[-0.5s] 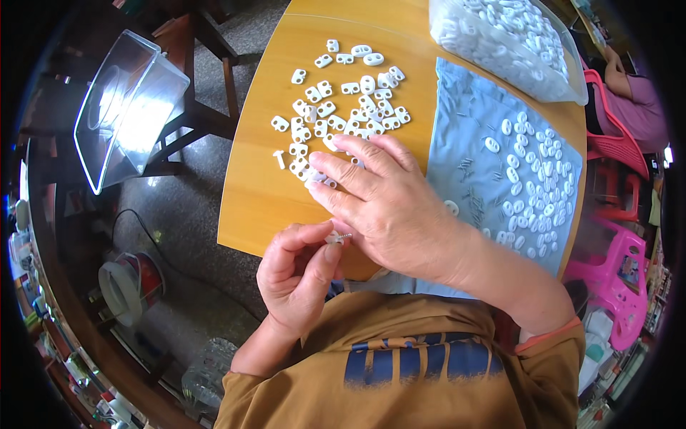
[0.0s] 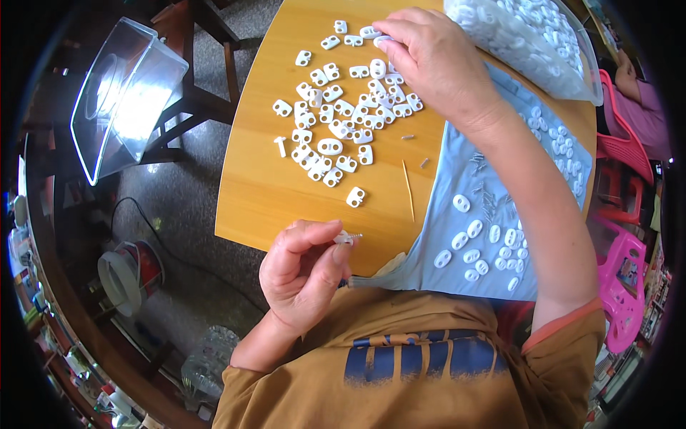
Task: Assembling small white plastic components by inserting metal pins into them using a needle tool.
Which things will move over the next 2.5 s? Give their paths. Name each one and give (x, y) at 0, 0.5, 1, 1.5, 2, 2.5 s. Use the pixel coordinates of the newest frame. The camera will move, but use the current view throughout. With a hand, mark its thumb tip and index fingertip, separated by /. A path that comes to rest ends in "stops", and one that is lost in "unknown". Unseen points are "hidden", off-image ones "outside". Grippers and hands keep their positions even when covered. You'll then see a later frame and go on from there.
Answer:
white plastic insert with metal spring: (345, 238) (346, 239) (347, 240) (334, 230) (410, 263) (414, 271)
white oval plastic shell: (329, 146) (329, 146) (325, 147) (340, 165) (442, 262) (447, 275)
white oval plastic shell: (370, 32) (356, 30) (356, 30) (356, 30) (356, 30) hidden
white oval plastic shell: (383, 42) (392, 45) (401, 49) stops
left hand: (341, 250)/(330, 225) (340, 250)/(336, 225) (341, 251)/(336, 229) (331, 246)/(321, 216) (403, 279)/(399, 246) (409, 284)/(405, 258)
right hand: (389, 45)/(387, 34) (386, 32)/(386, 34) (337, 136)/(343, 134) (354, 172)/(353, 164) (460, 262)/(436, 233) (453, 275)/(450, 258)

